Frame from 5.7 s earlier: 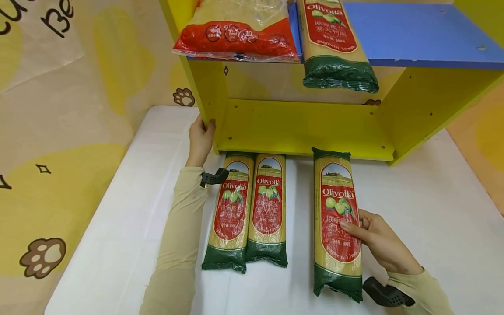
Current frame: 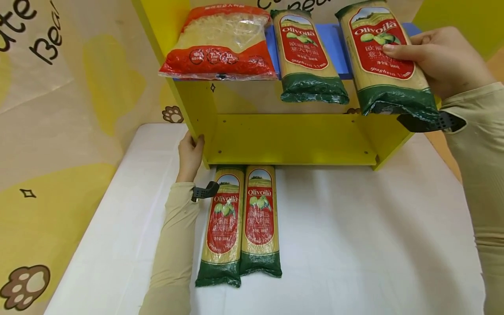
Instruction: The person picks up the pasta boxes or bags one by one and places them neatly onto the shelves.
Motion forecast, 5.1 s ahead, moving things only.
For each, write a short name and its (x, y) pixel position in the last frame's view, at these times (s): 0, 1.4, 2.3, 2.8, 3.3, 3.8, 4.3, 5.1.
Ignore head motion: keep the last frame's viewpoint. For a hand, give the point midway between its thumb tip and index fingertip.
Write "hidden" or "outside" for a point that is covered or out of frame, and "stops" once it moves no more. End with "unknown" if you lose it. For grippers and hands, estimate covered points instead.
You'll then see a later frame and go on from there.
green and red spaghetti pack: (384, 54) (378, 46) stops
right hand: (389, 50) (384, 44) (405, 51) (428, 60) (421, 89) (392, 118) (357, 149) (316, 180)

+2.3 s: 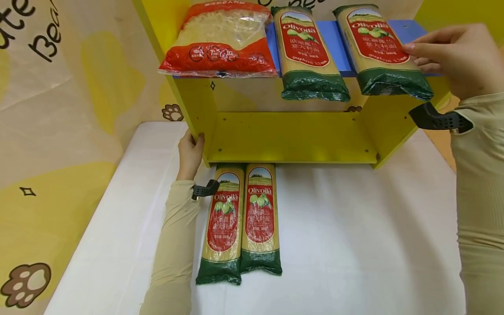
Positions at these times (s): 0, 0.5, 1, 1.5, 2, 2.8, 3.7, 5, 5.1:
right hand: (407, 48) (430, 57) (423, 87) (393, 116) (358, 148) (316, 179) (288, 203) (276, 209) (275, 209)

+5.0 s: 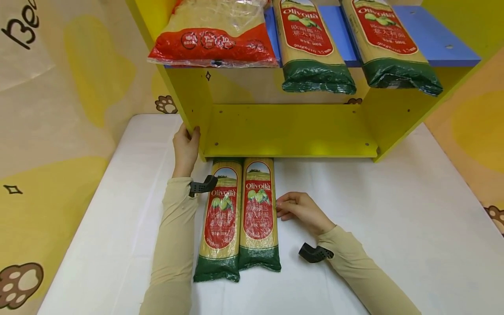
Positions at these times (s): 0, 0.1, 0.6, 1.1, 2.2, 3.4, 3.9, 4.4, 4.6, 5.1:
green and red spaghetti pack: (258, 210) (258, 210) (258, 210) (258, 210) (258, 210) (259, 216) (268, 231) (274, 225) (277, 221) (281, 208)
right hand: (274, 205) (274, 206) (272, 205) (269, 204) (259, 203) (260, 209) (267, 225) (275, 221) (276, 216) (281, 201)

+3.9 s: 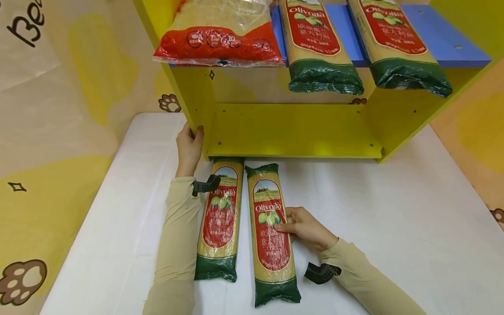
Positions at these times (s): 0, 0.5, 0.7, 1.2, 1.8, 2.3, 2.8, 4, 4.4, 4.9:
green and red spaghetti pack: (271, 231) (277, 225) (280, 221) (284, 209) (283, 193) (281, 179) (278, 163) (276, 147) (276, 142) (277, 141)
right hand: (270, 225) (278, 221) (280, 216) (285, 201) (284, 188) (282, 175) (281, 160) (280, 144) (280, 138) (280, 137)

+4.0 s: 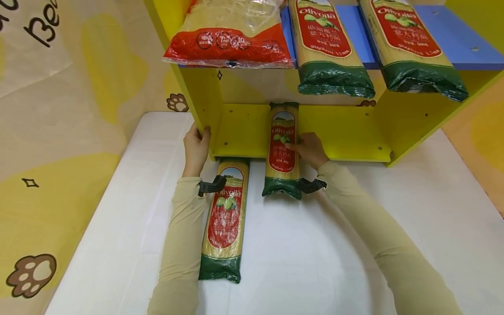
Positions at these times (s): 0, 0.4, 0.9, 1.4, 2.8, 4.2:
right hand: (287, 145) (287, 139) (286, 138) (288, 139) (300, 150) (283, 205)

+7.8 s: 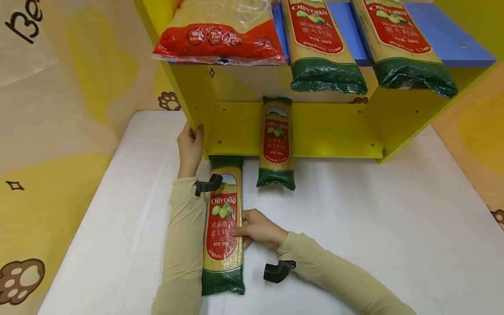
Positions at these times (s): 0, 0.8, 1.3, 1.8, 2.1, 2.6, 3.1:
green and red spaghetti pack: (224, 226) (234, 236) (244, 235) (272, 209) (293, 191) (311, 181) (321, 166)
right hand: (225, 230) (236, 239) (247, 236) (275, 207) (298, 192) (316, 182) (325, 169)

